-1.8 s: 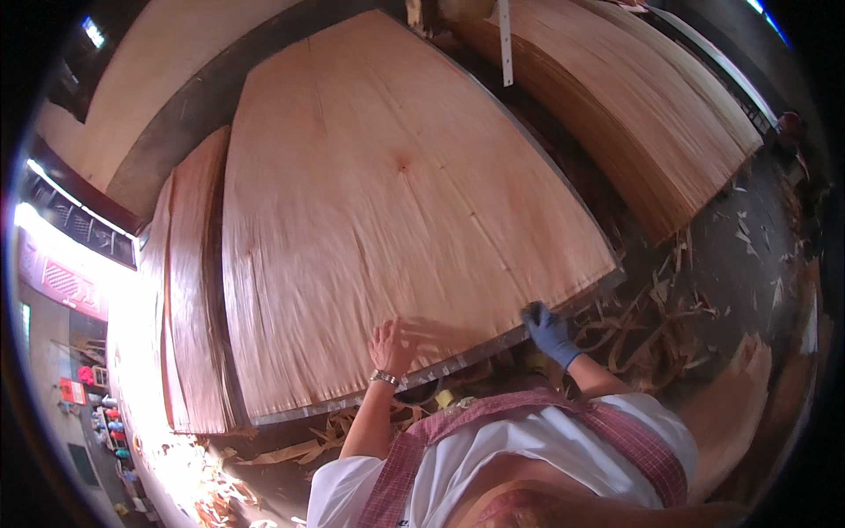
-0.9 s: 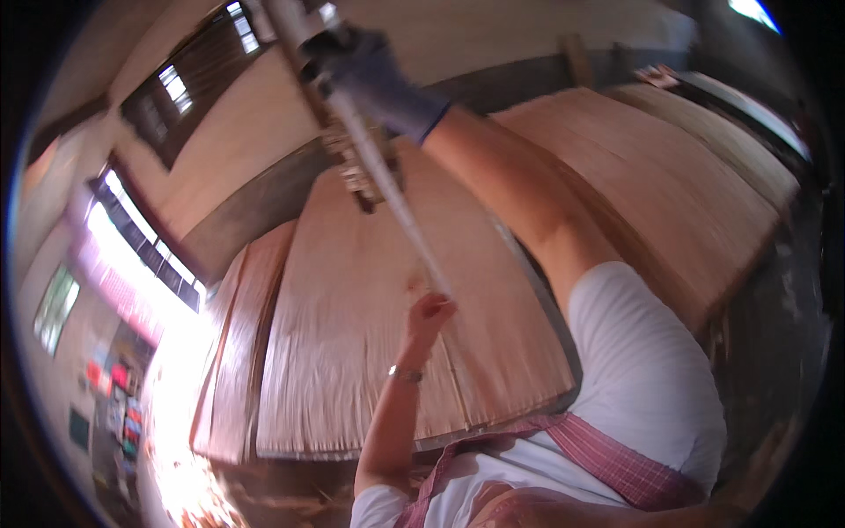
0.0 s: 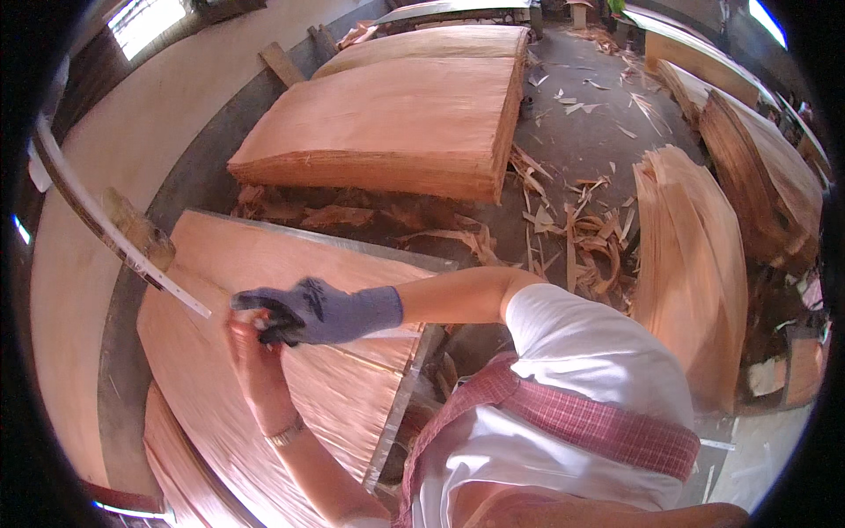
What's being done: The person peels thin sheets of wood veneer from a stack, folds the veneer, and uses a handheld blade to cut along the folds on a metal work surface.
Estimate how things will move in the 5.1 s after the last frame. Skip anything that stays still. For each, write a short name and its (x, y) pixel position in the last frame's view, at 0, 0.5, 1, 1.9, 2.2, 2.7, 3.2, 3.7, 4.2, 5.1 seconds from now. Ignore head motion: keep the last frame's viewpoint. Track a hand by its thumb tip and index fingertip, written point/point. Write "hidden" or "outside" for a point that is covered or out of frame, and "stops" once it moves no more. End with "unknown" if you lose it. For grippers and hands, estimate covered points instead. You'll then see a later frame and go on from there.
handheld metal blade: (257, 308) hidden hidden (382, 485) (367, 432) (366, 424) (301, 409) (319, 273) (353, 174) (235, 229)
white paper tape strip: (376, 334) (447, 440) (446, 403) (416, 476) (391, 441) (394, 431) (378, 400) (371, 337) (401, 196) (265, 265)
left hand: (232, 322)/(248, 302) (400, 474)/(401, 477) (408, 458)/(402, 465) (398, 486)/(398, 491) (364, 468)/(368, 476) (374, 452)/(362, 454) (313, 432)/(299, 429) (312, 427)/(302, 426) (344, 323)/(331, 326) (232, 259)/(236, 262)
right hand: (274, 338)/(244, 302) (440, 426)/(435, 424) (426, 435)/(423, 433) (401, 475)/(397, 477) (372, 440)/(378, 438) (370, 431)/(374, 428) (305, 416)/(311, 414) (310, 283)/(312, 287) (351, 180)/(351, 182) (236, 231)/(241, 234)

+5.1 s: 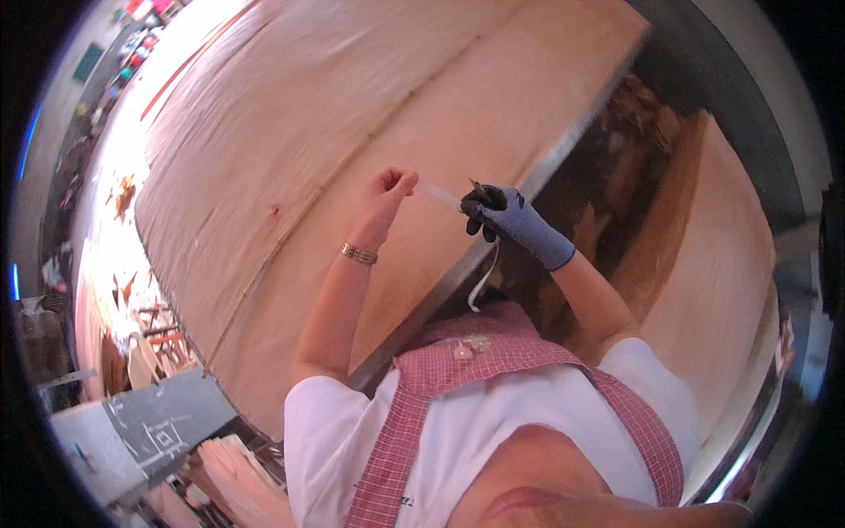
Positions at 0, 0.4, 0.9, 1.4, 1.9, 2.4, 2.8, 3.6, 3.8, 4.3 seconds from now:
handheld metal blade: (479, 193) (402, 85) (375, 74) (436, 10) (450, 6) (448, 9) outside outside stops
white paper tape strip: (452, 202) (381, 100) (352, 84) (433, 39) (453, 32) (462, 30) outside outside stops
left hand: (411, 174)/(410, 180) (337, 92)/(332, 100) (322, 82)/(315, 81) (335, 79)/(328, 75) (424, 10)/(419, 9) (434, 12)/(433, 9) outside outside outside outside
right hand: (464, 201)/(465, 206) (391, 94)/(395, 102) (363, 81)/(366, 88) (420, 15)/(421, 20) (440, 8)/(445, 13) (445, 11)/(449, 16) outside outside stops

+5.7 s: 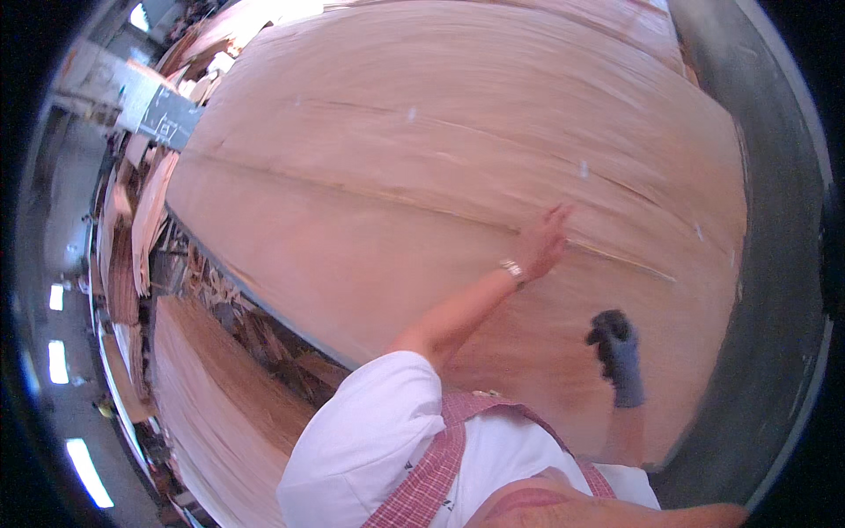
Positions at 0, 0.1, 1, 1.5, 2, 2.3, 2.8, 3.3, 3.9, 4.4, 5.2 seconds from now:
handheld metal blade: hidden hidden (213, 280) hidden hidden hidden (174, 249) (200, 188) (249, 133) (235, 123) (252, 135)
white paper tape strip: hidden hidden (218, 390) (246, 340) (284, 336) (226, 340) (188, 302) (151, 256) (200, 193) stops
long veneer scrap strip: hidden hidden (249, 311) (249, 311) (254, 313) (216, 292) (165, 262) (171, 190) (230, 134) stops
left hand: (564, 236)/(572, 207) (502, 231)/(500, 204) (225, 304)/(232, 309) (243, 293)/(241, 290) (273, 308)/(274, 311) (230, 296)/(233, 296) (180, 278)/(184, 272) (174, 194)/(176, 186) (227, 132)/(222, 134) (229, 138)/(230, 133) (232, 141)/(229, 133)
right hand: (599, 318)/(597, 321) (512, 331)/(511, 334) (204, 268)/(208, 270) (190, 206)/(187, 203) (194, 195)/(192, 190) (191, 202)/(192, 200) (171, 258)/(177, 256) (195, 195)/(203, 194) (243, 140)/(253, 134) (232, 132)/(235, 126) (249, 138)/(253, 136)

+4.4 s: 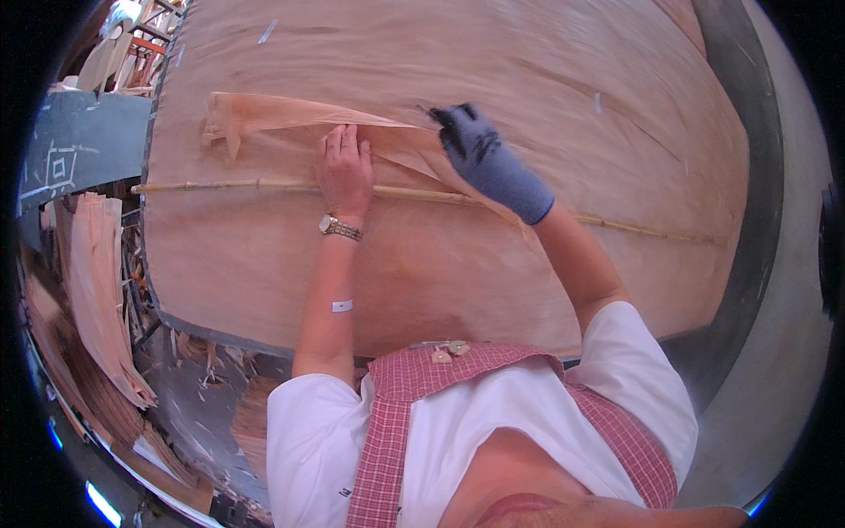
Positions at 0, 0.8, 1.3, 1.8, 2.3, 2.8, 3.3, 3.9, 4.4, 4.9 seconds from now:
handheld metal blade: (434, 116) (484, 147) (401, 133) (469, 162) (432, 149) (415, 144) (562, 91) (368, 237) (416, 263) (444, 137)
white paper tape strip: (342, 306) (350, 300) (352, 302) (345, 295) (341, 299) (325, 298) (336, 319) (335, 278) (392, 293) (417, 151)
long veneer scrap strip: (370, 129) (370, 126) (371, 119) (378, 132) (368, 132) (388, 101) (479, 59) (484, 40) stops
left hand: (368, 140)/(358, 126) (388, 148)/(359, 129) (387, 149)/(359, 122) (383, 147)/(346, 115) (380, 149)/(328, 101) (381, 110)/(321, 60) (388, 168)/(394, 131) (380, 141)/(387, 127) (388, 170)/(396, 145) (407, 179)/(408, 149)
right hand: (436, 141)/(436, 123) (488, 155)/(487, 147) (425, 135)/(420, 128) (482, 181)/(487, 169) (430, 176)/(436, 146) (416, 183)/(412, 162) (524, 113)/(544, 94) (350, 282)/(340, 259) (422, 284)/(419, 273) (431, 159)/(429, 162)

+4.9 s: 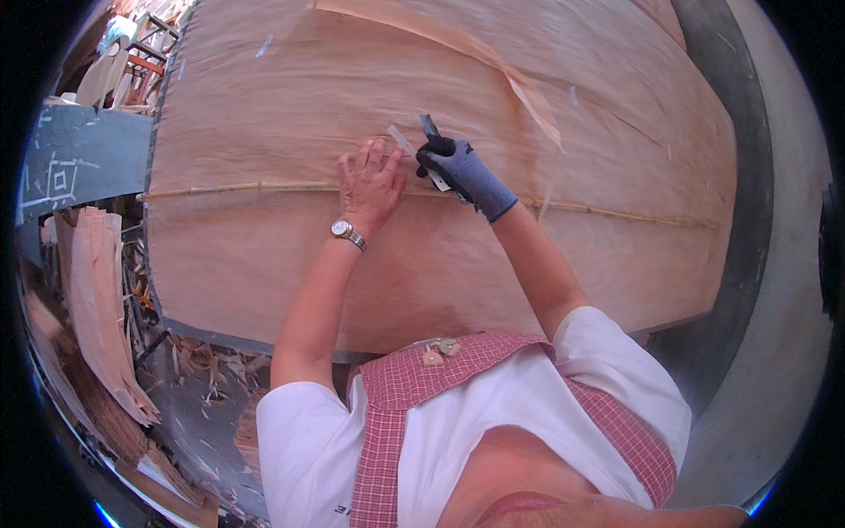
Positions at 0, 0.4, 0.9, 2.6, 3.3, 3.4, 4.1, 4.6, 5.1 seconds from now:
handheld metal blade: (432, 133) (431, 133) (434, 139) (169, 310) (125, 132) (124, 125) outside outside outside
white paper tape strip: (408, 148) (412, 150) (424, 180) hidden (80, 169) (80, 158) outside outside outside
long veneer scrap strip: (462, 42) (462, 42) (462, 42) (184, 195) (163, 125) (163, 118) outside outside outside
small cut veneer patch: (401, 156) hidden hidden hidden (391, 140) (391, 140) (391, 140) (391, 140) hidden
left hand: (400, 175)/(400, 147) (400, 163)/(399, 134) (407, 181)/(407, 148) (144, 180)/(150, 175) (123, 92)/(133, 88) (126, 77)/(138, 74) outside outside outside
right hand: (421, 154)/(419, 157) (427, 151)/(431, 152) (421, 159)/(424, 167) (163, 328)/(165, 311) (107, 150)/(124, 132) (107, 143)/(124, 126) outside outside outside

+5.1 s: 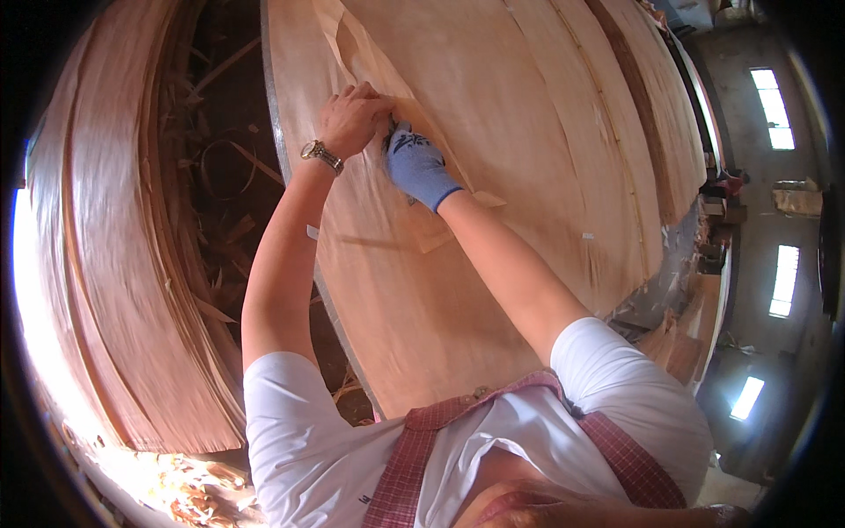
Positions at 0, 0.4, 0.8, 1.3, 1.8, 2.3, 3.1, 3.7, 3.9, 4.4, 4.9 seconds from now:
handheld metal blade: (392, 125) (422, 180) (433, 144) (410, 129) (436, 197) (432, 176) (422, 130) (418, 240) (422, 236) (412, 106) (430, 110)
white paper tape strip: (312, 232) (316, 241) (319, 238) (316, 240) (315, 242) (316, 242) (333, 298) (377, 275) (381, 278) (393, 125) hidden
long veneer scrap strip: (393, 110) (398, 129) (402, 126) (391, 117) (404, 140) (394, 135) (262, 150) hidden hidden hidden hidden
left hand: (376, 114)/(387, 103) (394, 142)/(391, 111) (392, 143)/(392, 101) (393, 149)/(389, 101) (393, 148)/(388, 100) (389, 147)/(398, 82) (381, 158)/(398, 113) (403, 143)/(384, 127) (397, 143)/(382, 124) (404, 157)/(380, 122) (401, 159)/(395, 126)
right hand: (389, 145)/(401, 137) (439, 201)/(439, 177) (445, 159)/(444, 143) (418, 138)/(420, 126) (445, 214)/(448, 188) (434, 192)/(441, 195) (407, 141)/(409, 153) (400, 267)/(378, 253) (410, 274)/(403, 273) (405, 124)/(409, 129) (423, 129)/(429, 121)

